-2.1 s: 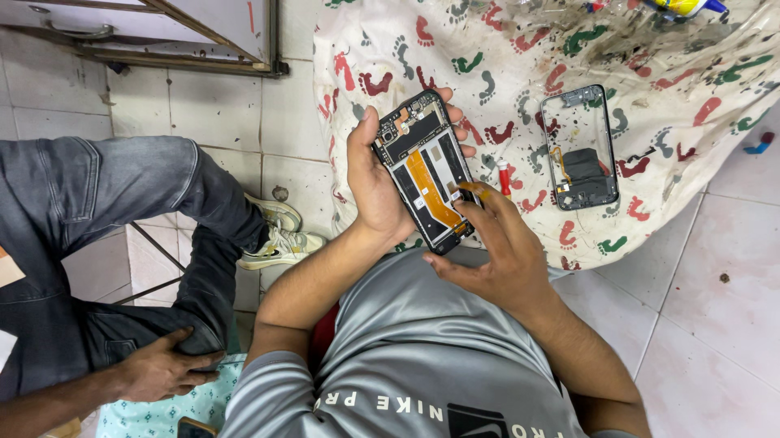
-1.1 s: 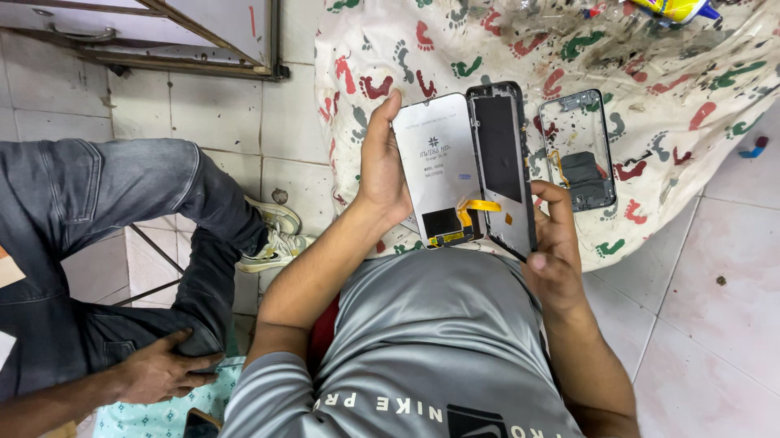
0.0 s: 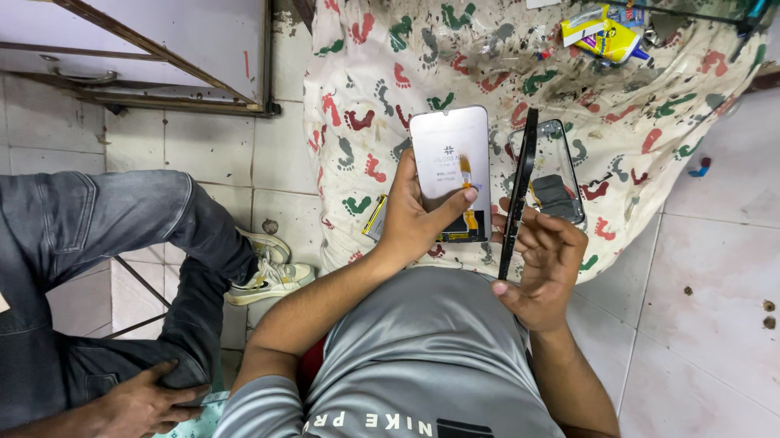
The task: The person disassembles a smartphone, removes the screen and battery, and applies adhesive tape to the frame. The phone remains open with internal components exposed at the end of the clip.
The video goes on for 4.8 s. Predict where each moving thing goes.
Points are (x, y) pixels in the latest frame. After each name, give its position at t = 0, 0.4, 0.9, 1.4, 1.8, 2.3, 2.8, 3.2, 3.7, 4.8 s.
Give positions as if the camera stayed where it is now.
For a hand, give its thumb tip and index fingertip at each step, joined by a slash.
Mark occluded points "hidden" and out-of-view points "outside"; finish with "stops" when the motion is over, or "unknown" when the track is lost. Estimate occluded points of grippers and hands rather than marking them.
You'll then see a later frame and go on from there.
black smartphone mid-frame: (518, 195) (564, 190) (554, 187) (552, 184) (512, 208) (464, 208) (448, 205) (450, 208) (453, 214) (460, 217)
phone display panel with orange flex cable: (451, 174) (445, 121) hidden hidden hidden hidden hidden hidden hidden hidden
left hand: (468, 194)/(443, 146) (457, 123)/(427, 67) unknown
right hand: (495, 280)/(547, 218) (535, 280)/(579, 211) (536, 274)/(575, 206) (583, 276)/(568, 187) (581, 267)/(500, 225) (513, 270)/(515, 242) (513, 248)/(502, 234) (508, 232)/(502, 236) (495, 225)/(491, 221) (493, 209)/(477, 215)

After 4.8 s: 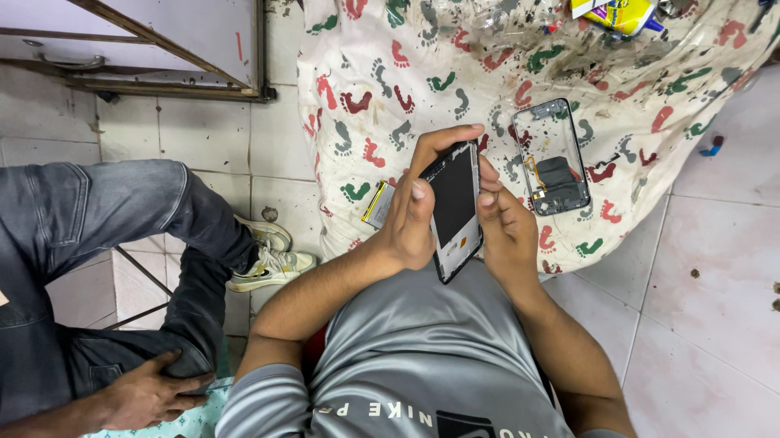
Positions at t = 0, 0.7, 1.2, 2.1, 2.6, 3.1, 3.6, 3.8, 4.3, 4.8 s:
black smartphone mid-frame: (452, 209) (469, 205) (470, 209) (464, 213) (397, 155) (416, 178) (430, 199) (423, 197) (418, 195) (419, 181)
small metal scraper blade: hidden hidden hidden hidden hidden (496, 174) (440, 170) (428, 170) (424, 171) (420, 164)
left hand: (415, 188)/(472, 127) (455, 229)/(490, 156) (457, 236)/(493, 162) (410, 134)/(500, 176) (340, 114)/(413, 87) (351, 129)/(413, 92) (356, 168)/(437, 138) (353, 171)/(433, 140) (354, 179)/(432, 142) (361, 172)/(427, 138)
right hand: (486, 200)/(471, 206) (476, 215)/(485, 205) (480, 217)/(489, 203) (482, 148)/(476, 145) (442, 198)/(449, 183) (477, 159)/(477, 144) (432, 186)/(446, 144) (425, 184)/(435, 150) (418, 184)/(425, 152) (415, 179)/(419, 150)

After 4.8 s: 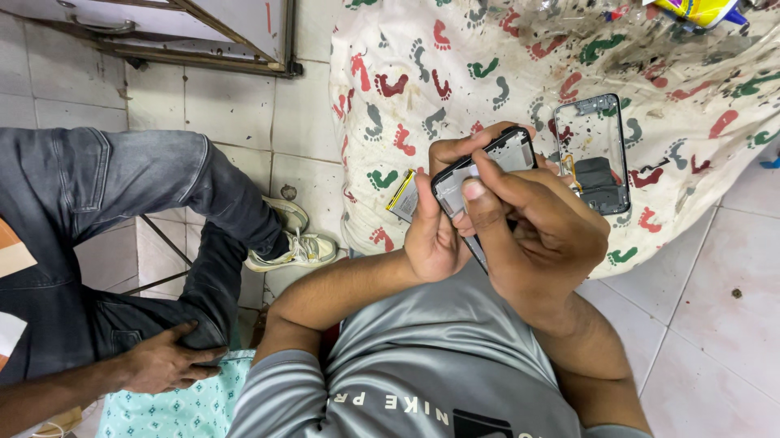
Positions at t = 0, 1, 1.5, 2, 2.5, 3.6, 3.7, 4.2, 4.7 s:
black smartphone mid-frame: (469, 189) (472, 200) (477, 211) (489, 178) (488, 188) (477, 141) (498, 146) (495, 143) (471, 125)
small metal scraper blade: (473, 172) (462, 174) (457, 175) (460, 181) (464, 186) (446, 211) (461, 179) (458, 178) hidden
left hand: (408, 175)/(483, 143) (422, 154)/(496, 143) (426, 147)/(503, 142) (428, 141)/(504, 132) (438, 137)/(513, 129) (409, 90)/(487, 67) (430, 92)/(507, 80) (422, 81)/(494, 78) (403, 60)/(461, 70)
right hand: (468, 188)/(477, 159) (490, 202)/(455, 178) (477, 193)/(466, 169) (475, 195)/(463, 177) (480, 190)/(471, 174) (465, 206)/(453, 189) (476, 192)/(468, 175) (476, 197)/(467, 180) (462, 210)/(453, 195)

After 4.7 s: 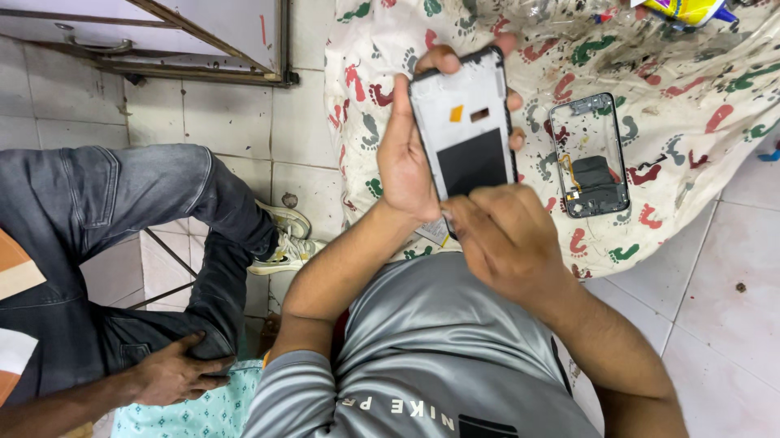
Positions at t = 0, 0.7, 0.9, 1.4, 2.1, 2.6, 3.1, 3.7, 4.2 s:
black smartphone mid-frame: (464, 134) (485, 141) (454, 125) (482, 137) (487, 142) (553, 228) (533, 215) (525, 173) (523, 191)
small metal scraper blade: hidden hidden hidden hidden (460, 259) hidden hidden (580, 198) hidden
left hand: (395, 73)/(452, 82) (408, 75)/(466, 85) (386, 64)/(445, 74) (419, 73)/(485, 82) (411, 70)/(487, 92) (428, 129)/(509, 138) (428, 96)/(582, 89) (499, 213)/(598, 103) (501, 230)/(588, 107)
right hand: (459, 217)/(450, 202) (471, 214)/(464, 200) (456, 231)/(449, 218) (467, 203)/(457, 190) (485, 259)/(472, 245) (657, 270)/(677, 258) (609, 247)/(625, 244) (570, 198)/(597, 172) (536, 197)/(549, 187)

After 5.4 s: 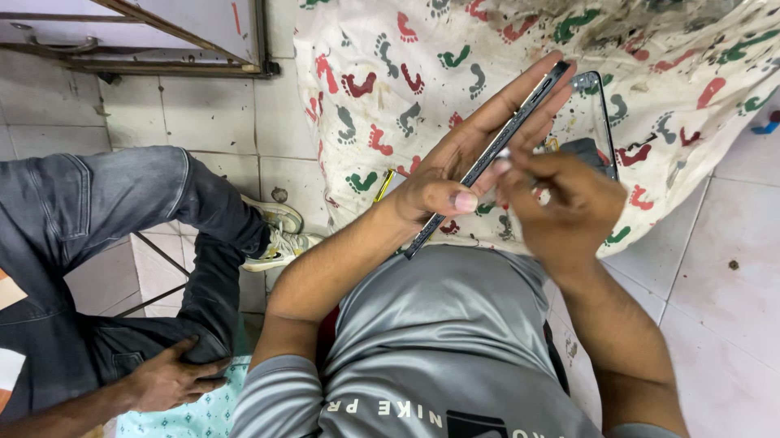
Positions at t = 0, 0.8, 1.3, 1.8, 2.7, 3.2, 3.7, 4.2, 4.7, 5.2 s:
black smartphone mid-frame: (487, 158) (477, 151) (465, 137) (470, 143) (475, 160) (471, 160) (440, 134) (424, 180) (409, 162) (434, 197)
small metal scraper blade: (505, 156) (469, 184) hidden hidden hidden hidden (444, 243) (461, 232) (478, 221) (497, 199)
left hand: (468, 203)/(543, 67) (457, 205)/(527, 52) (456, 193)/(512, 37) (456, 196)/(511, 43) (459, 220)/(519, 40) (444, 230)/(515, 46) (398, 218)/(501, 39) (344, 307)/(456, 123) (368, 279)/(446, 87) (399, 272)/(442, 62)
right hand: (501, 171)/(511, 161) (474, 194)/(481, 185) (462, 200)/(467, 189) (448, 222)/(452, 211) (457, 231)/(464, 230) (453, 244)/(452, 233) (453, 248)/(453, 232) (462, 241)/(454, 252) (459, 227)/(464, 215) (485, 226)/(493, 213)

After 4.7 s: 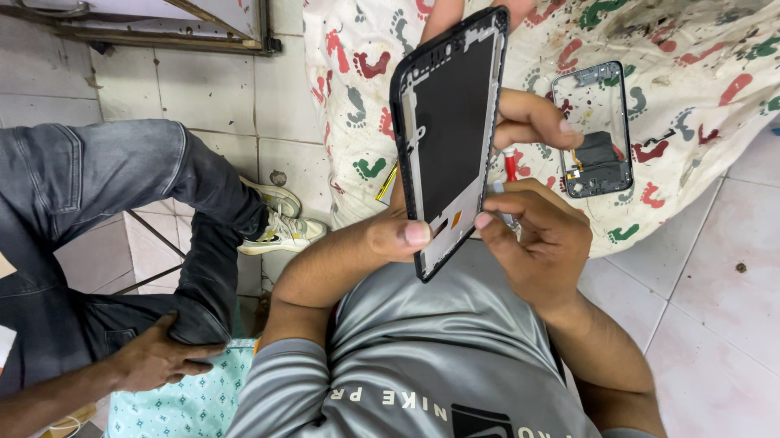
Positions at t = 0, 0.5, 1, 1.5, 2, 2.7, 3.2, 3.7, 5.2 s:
black smartphone mid-frame: (450, 144) (480, 182) (459, 170) (465, 152) (462, 151) (483, 162) (482, 159) (513, 183) (508, 210)
small metal scraper blade: (500, 212) (525, 189) (527, 256) (511, 237) (510, 217) (526, 205) (524, 199) (568, 133) (605, 133)
left hand: (402, 268)/(490, 65) (446, 262)/(490, 36) (315, 409)/(404, 92) (434, 272)/(431, 24) (470, 231)/(436, 18) (491, 240)/(473, 25) (486, 239)/(504, 25) (494, 257)/(520, 50) (467, 282)/(555, 128)
right hand: (480, 218)/(485, 205) (511, 218)/(519, 204) (522, 291)/(517, 272) (497, 266)/(503, 247) (491, 239)/(497, 224) (497, 213)/(506, 198) (502, 186)/(510, 175) (529, 142)/(545, 129) (574, 149)/(583, 131)

